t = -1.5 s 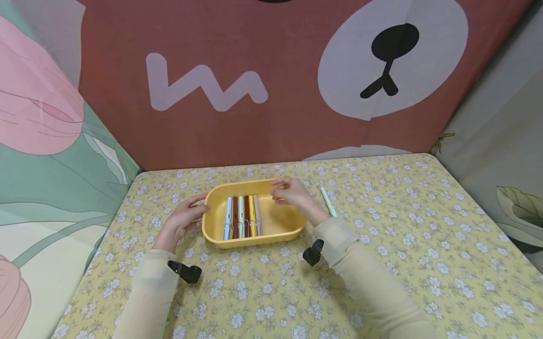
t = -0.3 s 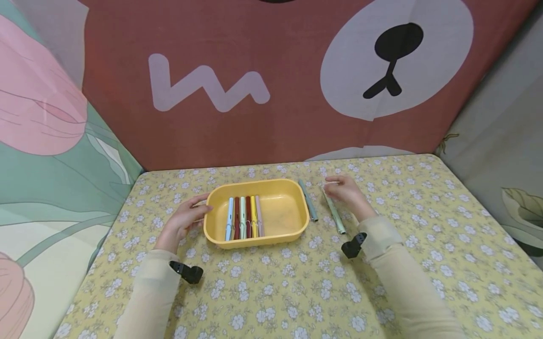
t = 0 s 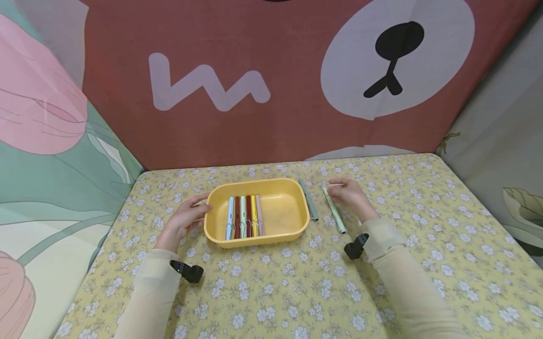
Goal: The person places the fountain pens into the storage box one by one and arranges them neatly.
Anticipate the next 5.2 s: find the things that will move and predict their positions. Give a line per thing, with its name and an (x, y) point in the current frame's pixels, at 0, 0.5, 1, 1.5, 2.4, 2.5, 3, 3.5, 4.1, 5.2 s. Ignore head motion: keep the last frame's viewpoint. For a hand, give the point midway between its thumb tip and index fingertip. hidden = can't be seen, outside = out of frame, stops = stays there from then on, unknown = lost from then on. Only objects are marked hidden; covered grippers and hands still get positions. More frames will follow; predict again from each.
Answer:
light green fountain pen: (334, 209) (334, 209) (334, 209) (334, 209) (333, 209) (333, 209) (334, 208) (335, 206) (329, 200) (312, 188)
right hand: (331, 185) (333, 190) (333, 194) (331, 195) (329, 198) (329, 198) (330, 197) (331, 194) (329, 186) (315, 173)

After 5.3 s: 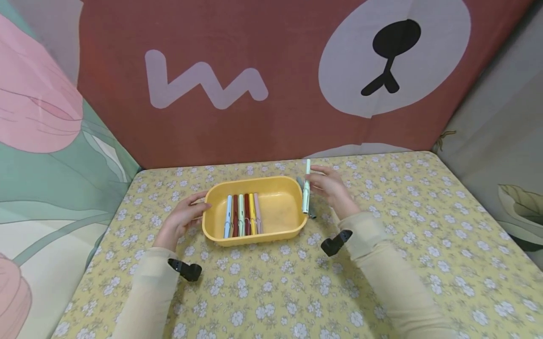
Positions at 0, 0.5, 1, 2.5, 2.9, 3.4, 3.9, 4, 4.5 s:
light green fountain pen: (306, 186) (293, 190) (283, 196) (265, 209) stops
right hand: (310, 171) (295, 175) (283, 181) (266, 199) (264, 201) (263, 206) stops

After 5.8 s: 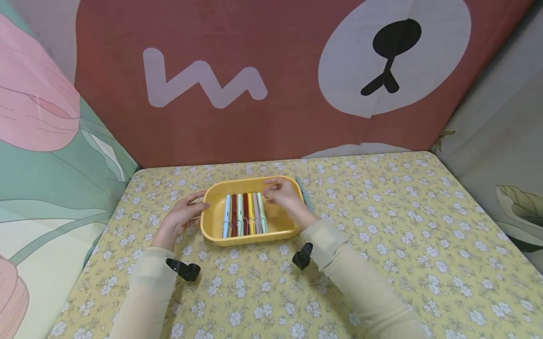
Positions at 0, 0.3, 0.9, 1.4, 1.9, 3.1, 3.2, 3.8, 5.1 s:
gray-blue fountain pen: (305, 197) (305, 197) (305, 197) (305, 197) (305, 197) (306, 197) (306, 197) (309, 193) (307, 176)
right hand: (266, 188) (281, 177) (310, 181) (312, 188) (311, 193) (307, 197) (307, 197) (311, 192) (310, 174)

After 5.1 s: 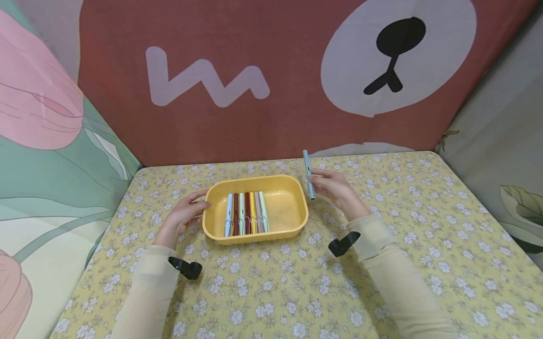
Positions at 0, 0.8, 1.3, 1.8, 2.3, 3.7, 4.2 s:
gray-blue fountain pen: (309, 175) (285, 187) (276, 193) (271, 199) (271, 203) (270, 210) hidden
right hand: (313, 174) (288, 187) (279, 193) (275, 200) (273, 205) (272, 214) unknown

